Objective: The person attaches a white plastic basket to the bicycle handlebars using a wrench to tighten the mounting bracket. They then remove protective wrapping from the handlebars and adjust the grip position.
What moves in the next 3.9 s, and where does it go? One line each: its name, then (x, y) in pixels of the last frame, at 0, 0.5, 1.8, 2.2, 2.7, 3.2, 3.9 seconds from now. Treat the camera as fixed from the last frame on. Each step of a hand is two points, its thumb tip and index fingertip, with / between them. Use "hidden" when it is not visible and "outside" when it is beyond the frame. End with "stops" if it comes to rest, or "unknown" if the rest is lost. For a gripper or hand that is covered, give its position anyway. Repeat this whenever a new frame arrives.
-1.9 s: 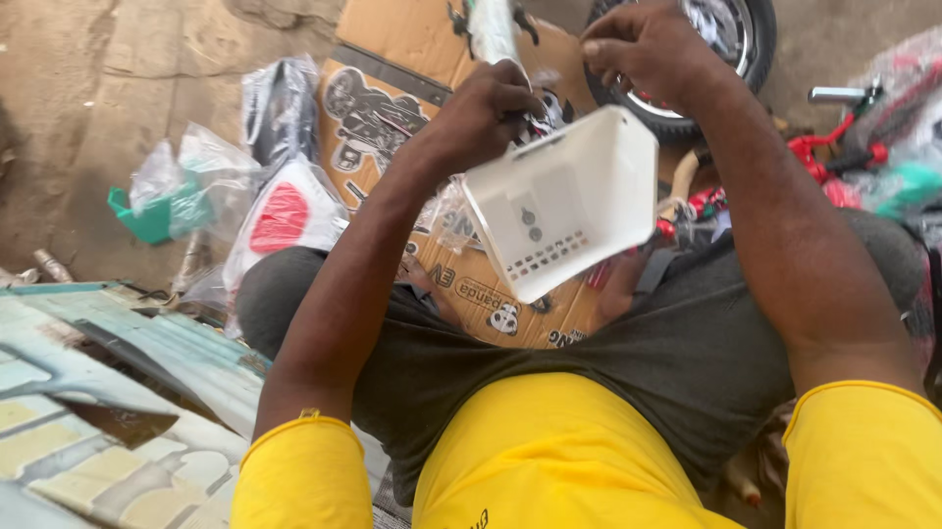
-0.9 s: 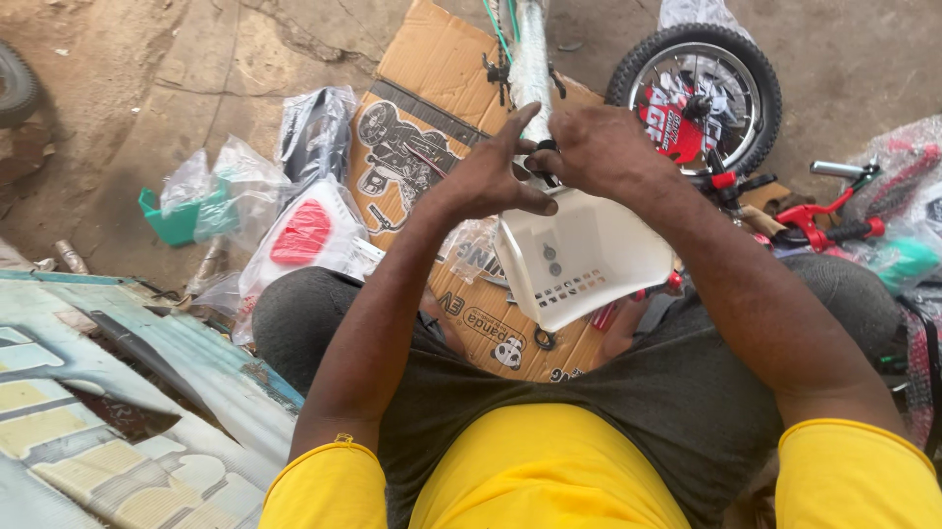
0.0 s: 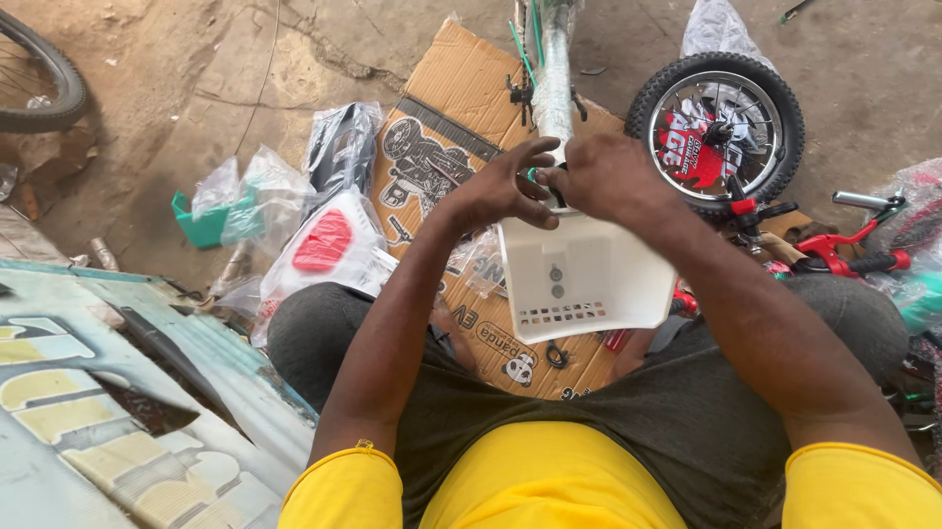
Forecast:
white plastic basket: (586, 272) (576, 286) (575, 287) (578, 285) (576, 288) (566, 292) (576, 279)
black headset lock nut: (558, 176) hidden (555, 186) (551, 190) (554, 194) (551, 205) (551, 205)
left hand: (548, 227)/(549, 138) (546, 245)/(547, 157) (539, 247)/(538, 158) (540, 244)/(537, 157) (540, 244)/(538, 160) (538, 260)/(549, 188) (549, 245)/(557, 180)
right hand: (546, 177)/(580, 165) (541, 185)/(563, 172) (543, 205)/(560, 185) (549, 210)/(530, 179) (545, 212)/(540, 186) (654, 162)/(659, 162) (587, 227)/(601, 226)

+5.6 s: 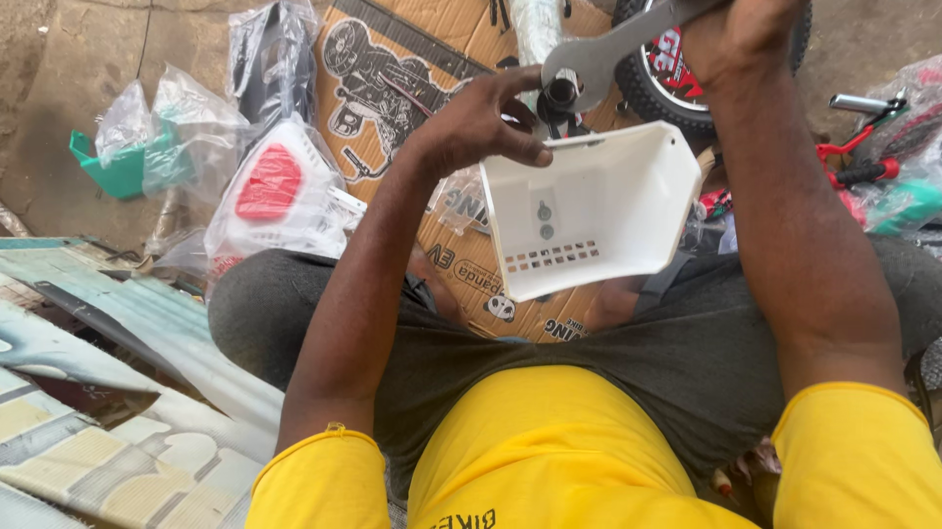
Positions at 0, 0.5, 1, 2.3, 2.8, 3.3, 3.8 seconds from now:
white plastic basket: (586, 210) (586, 207) (587, 200) (574, 210) (585, 207) (603, 196) (580, 216)
large silver open-ended wrench: hidden hidden (770, 33) (668, 145) (409, 74) outside (598, 29)
black headset lock nut: hidden hidden (556, 88) (558, 81) (570, 80) (580, 79) hidden
left hand: (546, 165)/(551, 79) (543, 165)/(541, 70) (545, 158)/(549, 64) (546, 159)/(543, 63) (549, 147)/(553, 67) (561, 139)/(562, 69) (539, 150)/(537, 74)

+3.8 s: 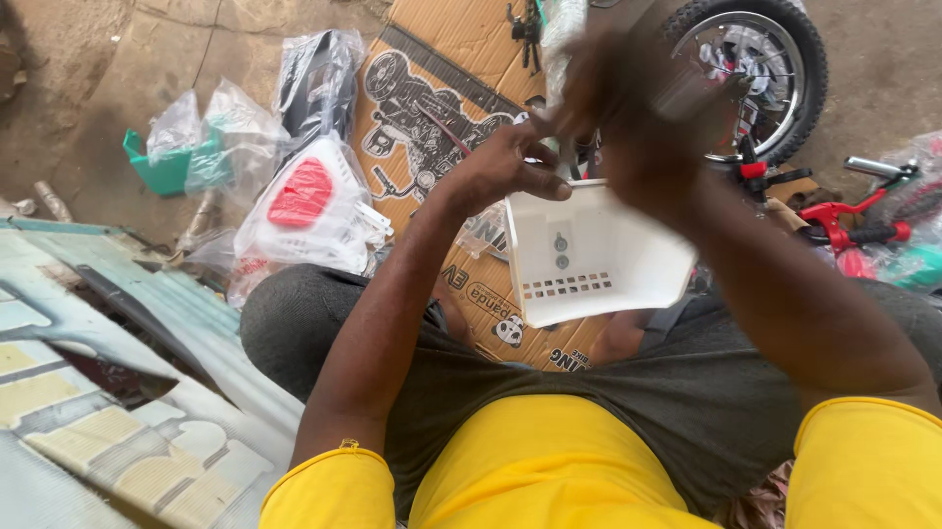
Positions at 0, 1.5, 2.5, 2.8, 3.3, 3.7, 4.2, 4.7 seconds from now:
large silver open-ended wrench: (626, 96) (739, 95) (723, 129) (690, 198) (656, 174) (637, 161) (619, 148) (629, 150)
right hand: (562, 136)/(572, 108) (844, 37)/(794, 41) (823, 88)/(781, 92) (674, 223)/(692, 194) unknown

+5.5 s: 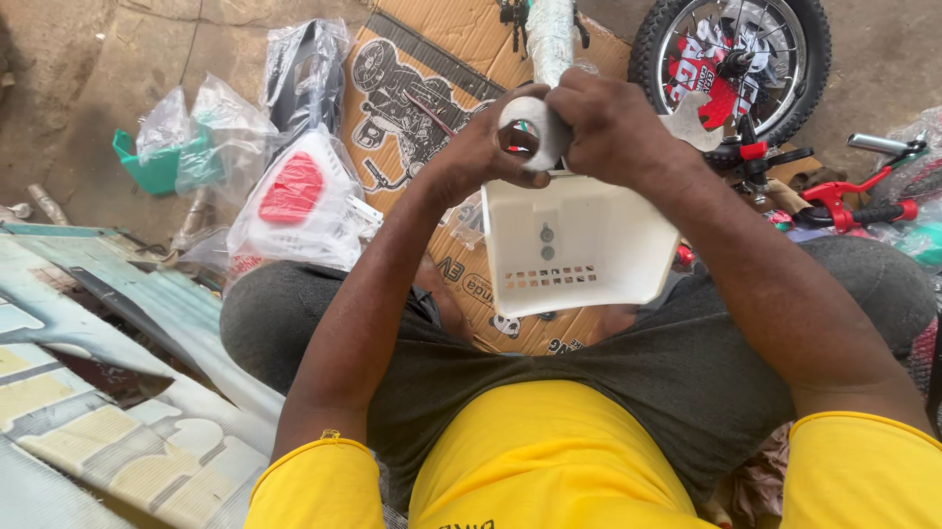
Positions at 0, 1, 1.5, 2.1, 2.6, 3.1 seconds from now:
large silver open-ended wrench: (611, 126) hidden hidden (705, 139) (408, 149) (671, 60)
left hand: (544, 185)/(546, 98) (546, 192)/(546, 106) (542, 194)/(545, 110) (541, 192)/(543, 107) (552, 186)/(553, 129) (552, 194)/(553, 110)

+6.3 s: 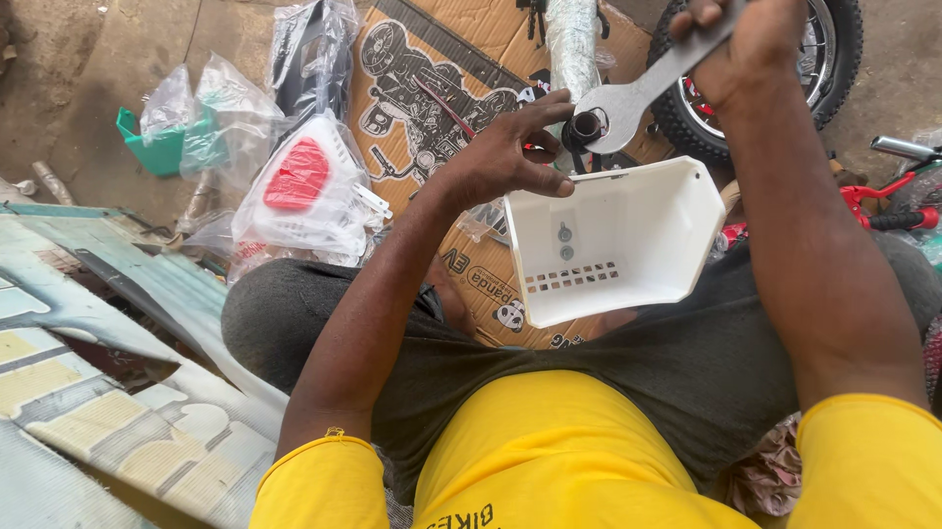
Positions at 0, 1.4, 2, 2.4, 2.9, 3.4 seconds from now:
white plastic basket: (612, 240) (605, 246) (602, 247) (600, 250) (593, 259) (606, 247)
large silver open-ended wrench: (689, 51) (691, 29) (726, 120) (709, 208) (404, 101) (695, 47)
left hand: (567, 196)/(566, 102) (566, 199)/(569, 103) (568, 200)/(565, 101) (569, 200)/(566, 106) (558, 184)/(574, 124) (568, 195)/(572, 112)
right hand: outside outside (803, 109)/(775, 87) (680, 237)/(717, 197) (416, 120)/(423, 93) outside

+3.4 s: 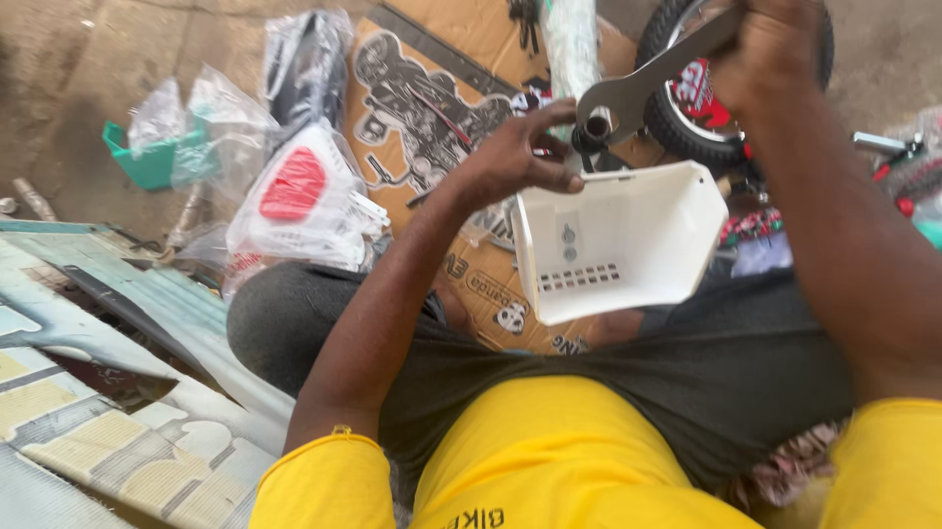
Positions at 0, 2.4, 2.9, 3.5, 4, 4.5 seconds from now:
white plastic basket: (618, 241) (619, 235) (610, 239) (595, 250) (594, 242) (615, 235)
large silver open-ended wrench: (698, 44) hidden (739, 147) (400, 81) (467, 74) hidden
left hand: (581, 190)/(579, 110) (579, 193)/(575, 110) (576, 190)/(573, 113) (565, 186)/(572, 129) (573, 177)/(565, 124) (554, 190)/(546, 135)

